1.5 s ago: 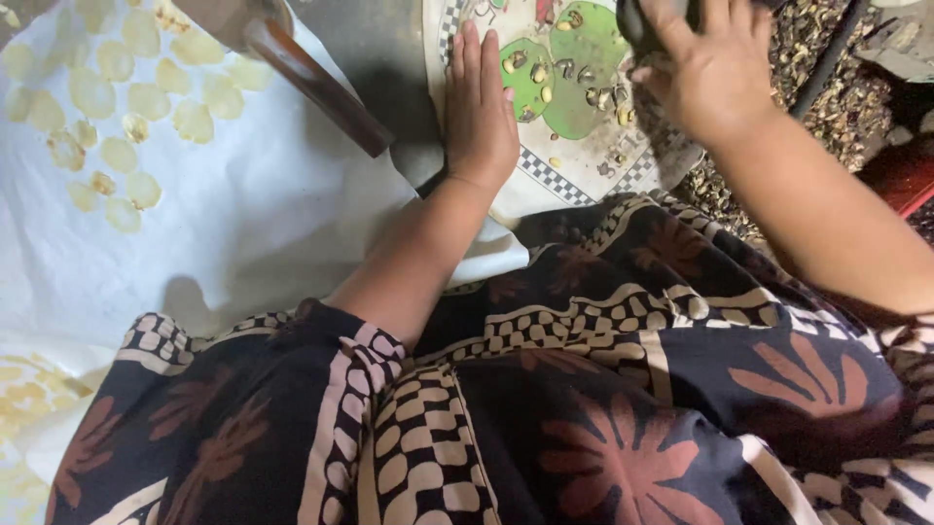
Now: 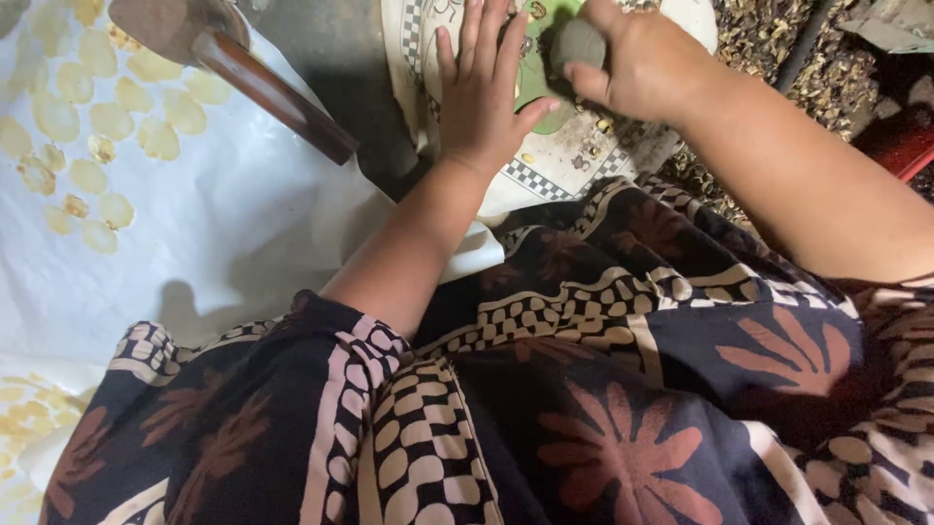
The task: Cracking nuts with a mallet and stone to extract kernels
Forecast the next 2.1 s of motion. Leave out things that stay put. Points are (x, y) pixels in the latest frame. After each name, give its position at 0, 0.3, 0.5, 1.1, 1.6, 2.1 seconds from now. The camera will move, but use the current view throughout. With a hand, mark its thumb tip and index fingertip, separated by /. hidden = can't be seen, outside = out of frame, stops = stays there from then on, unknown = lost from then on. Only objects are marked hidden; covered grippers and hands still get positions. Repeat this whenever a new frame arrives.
round grey stone: (579, 48) (609, 8) (622, 17) (622, 17) (622, 17) hidden
left hand: (559, 97)/(527, 16) (538, 83)/(528, 42) (531, 78)/(539, 65) (574, 105)/(587, 89) outside/(449, 1) (485, 61)/(488, 58)
right hand: (571, 78)/(588, 29) (624, 47)/outside (600, 59)/(586, 58) (613, 133)/(601, 114) (596, 89)/(587, 91) (553, 30)/(536, 38)

